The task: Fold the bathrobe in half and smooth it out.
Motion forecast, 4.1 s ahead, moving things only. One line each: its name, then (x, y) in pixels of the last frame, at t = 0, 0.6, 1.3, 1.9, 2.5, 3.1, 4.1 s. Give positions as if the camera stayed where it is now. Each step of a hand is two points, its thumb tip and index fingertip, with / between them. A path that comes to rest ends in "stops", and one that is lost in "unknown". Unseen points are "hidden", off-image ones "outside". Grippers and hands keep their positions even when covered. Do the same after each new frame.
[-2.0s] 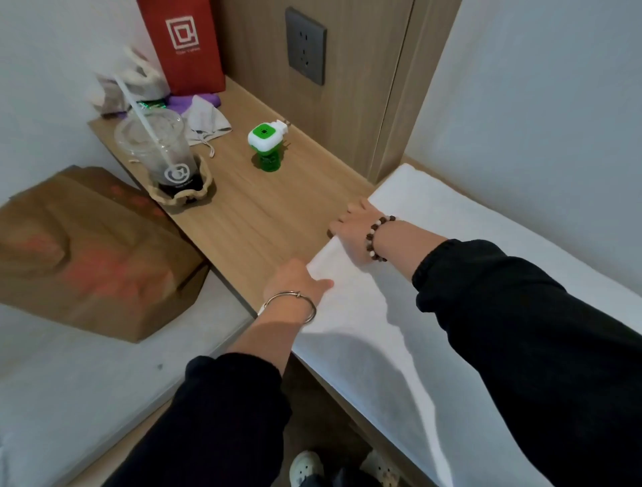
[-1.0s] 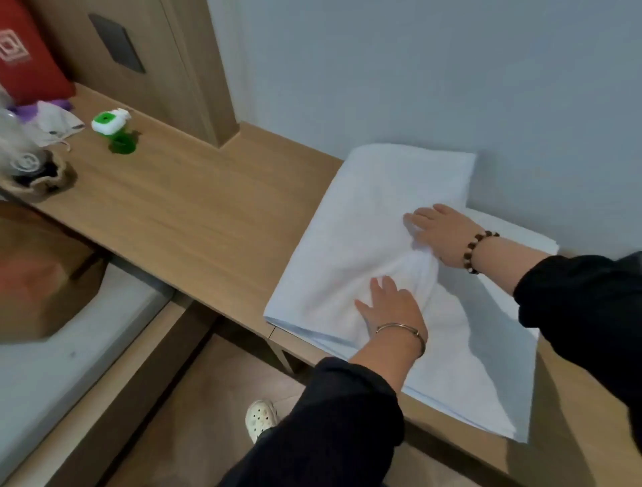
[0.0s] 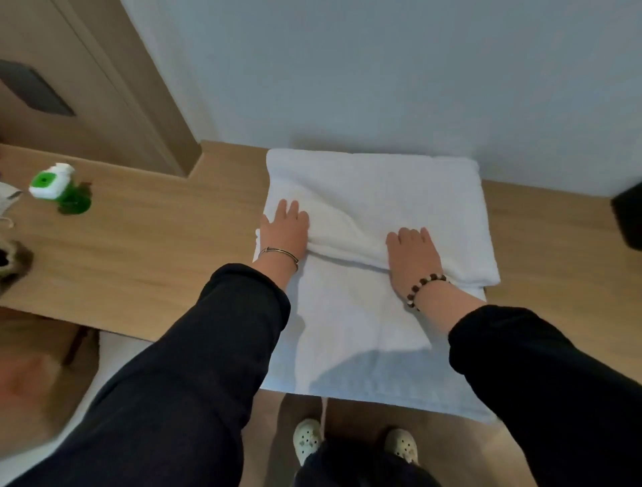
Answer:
white towel-like bathrobe: (369, 271) (366, 250) (378, 227) (367, 229) stops
left hand: (286, 229)/(298, 209) (259, 231)/(290, 188) (288, 284)/(321, 249) (262, 281)/(296, 253) (278, 284)/(302, 250) (270, 286)/(298, 251) (314, 256)/(314, 255)
right hand: (400, 262)/(392, 239) (443, 237)/(421, 218) (432, 306)/(409, 260) (410, 316)/(385, 268) (471, 290)/(470, 313) (471, 298)/(471, 315) (409, 275)/(412, 256)

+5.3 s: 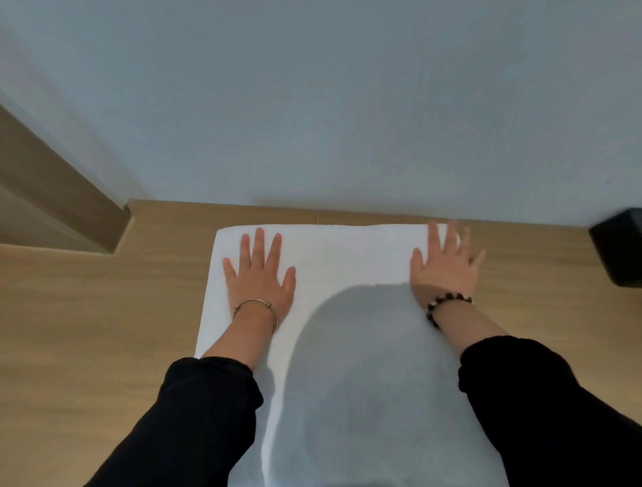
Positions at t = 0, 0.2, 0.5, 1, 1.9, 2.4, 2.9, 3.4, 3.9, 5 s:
white towel-like bathrobe: (351, 351) (351, 351) (342, 349) (342, 344) (342, 344) (342, 344) (350, 345) (342, 330) (333, 320) (311, 366)
left hand: (287, 265)/(273, 232) (287, 264)/(271, 232) (299, 279)/(301, 244) (295, 273)/(292, 236) (309, 357)/(303, 316) (262, 368)/(250, 326) (287, 247)/(299, 211) (288, 249)/(289, 232) (256, 233)/(263, 207) (198, 416)/(214, 395)
right hand: (419, 251)/(436, 223) (429, 244)/(454, 225) (457, 230)/(448, 258) (358, 254)/(369, 222) (350, 343)/(358, 306) (411, 351)/(424, 315) (375, 255)/(365, 222) (363, 254)/(368, 228) (382, 231)/(373, 208) (397, 398)/(378, 388)

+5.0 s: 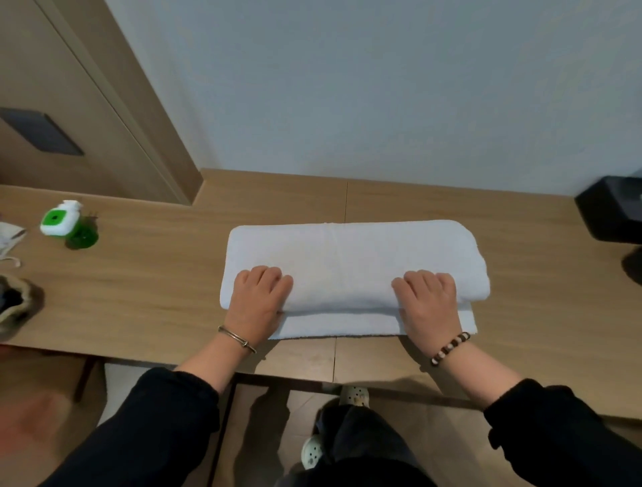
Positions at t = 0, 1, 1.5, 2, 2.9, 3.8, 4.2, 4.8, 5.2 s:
white towel-like bathrobe: (351, 271) (360, 295) (355, 303) (361, 299) (359, 288) (346, 281) (314, 263) (303, 260) (303, 259)
left hand: (267, 305)/(283, 282) (276, 350)/(292, 326) (290, 370)/(303, 352) (282, 341)/(296, 320) (347, 284)/(337, 258) (320, 277)/(320, 240) (298, 242)/(300, 211) (328, 269)/(321, 235) (328, 270)/(322, 236)
right hand: (415, 293)/(401, 287) (420, 334)/(408, 323) (413, 338)/(400, 322) (416, 347)/(408, 336) (381, 281)/(395, 246) (384, 264)/(392, 234) (359, 273)/(365, 241) (403, 295)/(395, 264) (415, 284)/(403, 279)

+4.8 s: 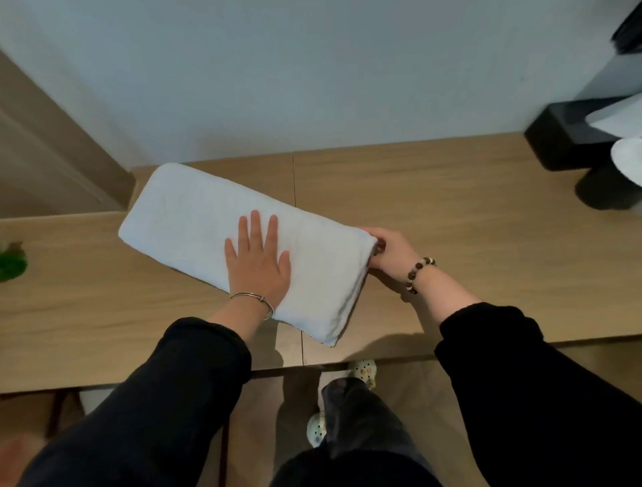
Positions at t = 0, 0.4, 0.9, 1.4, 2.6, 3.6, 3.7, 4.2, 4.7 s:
white towel-like bathrobe: (251, 246) (251, 245) (250, 243) (248, 243) (250, 244) (259, 266) stops
left hand: (280, 250)/(266, 215) (280, 251)/(267, 217) (280, 250)/(267, 216) (278, 250)/(265, 217) (326, 317)/(332, 277) (339, 267)/(343, 230) (340, 268)/(342, 230) (340, 262)/(338, 223) (339, 267)/(338, 228)
right hand: (363, 262)/(350, 232) (375, 248)/(361, 246) (368, 263)/(370, 245) (359, 259)/(358, 253) (337, 236)/(371, 235) (390, 255)/(385, 261) (381, 266)/(382, 273) (389, 266)/(384, 280) (373, 261)/(380, 265)

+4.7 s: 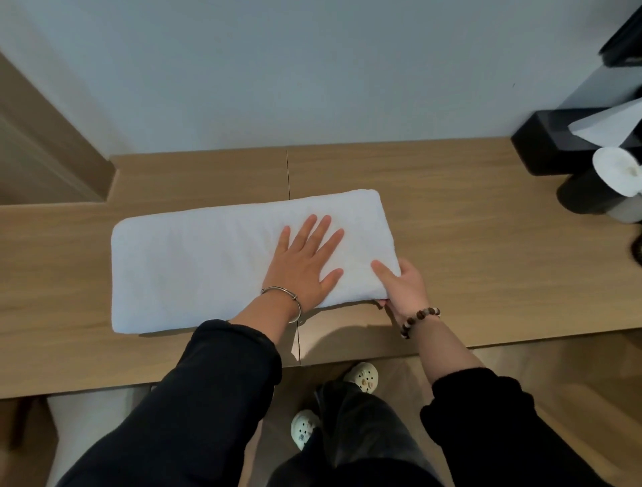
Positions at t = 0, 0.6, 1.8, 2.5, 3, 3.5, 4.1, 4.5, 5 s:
white towel-like bathrobe: (253, 263) (259, 259) (310, 234) (306, 222) (310, 219) (314, 219) (310, 224) (310, 222) (282, 256)
left hand: (338, 266)/(338, 225) (277, 257)/(277, 220) (211, 258)/(177, 228) (197, 263)/(191, 236) (188, 255)/(190, 243) (199, 253)/(183, 225) (265, 239)/(245, 206) (254, 224)/(246, 204) unknown
right hand: (372, 259)/(377, 264) (380, 260)/(392, 228) (254, 205)/(260, 182) (234, 215)/(233, 204) (232, 215)/(235, 208) (242, 209)/(236, 193) (346, 196)/(344, 169) (352, 206)/(342, 171) unknown

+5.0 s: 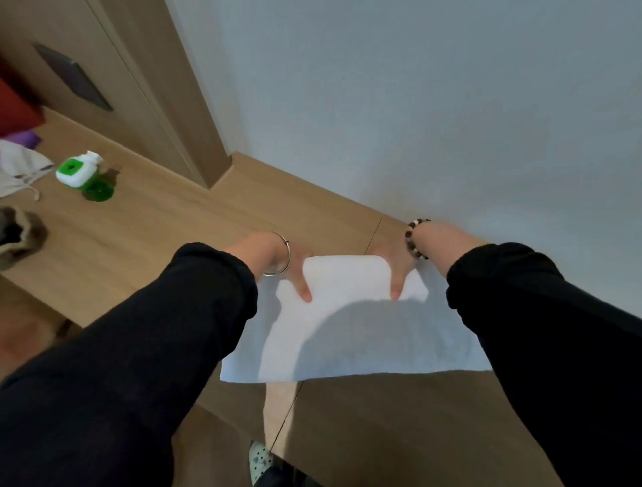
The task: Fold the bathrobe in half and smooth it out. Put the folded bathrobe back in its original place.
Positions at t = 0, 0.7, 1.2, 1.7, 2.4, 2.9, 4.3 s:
white towel-like bathrobe: (315, 331) (250, 356) outside outside outside outside outside

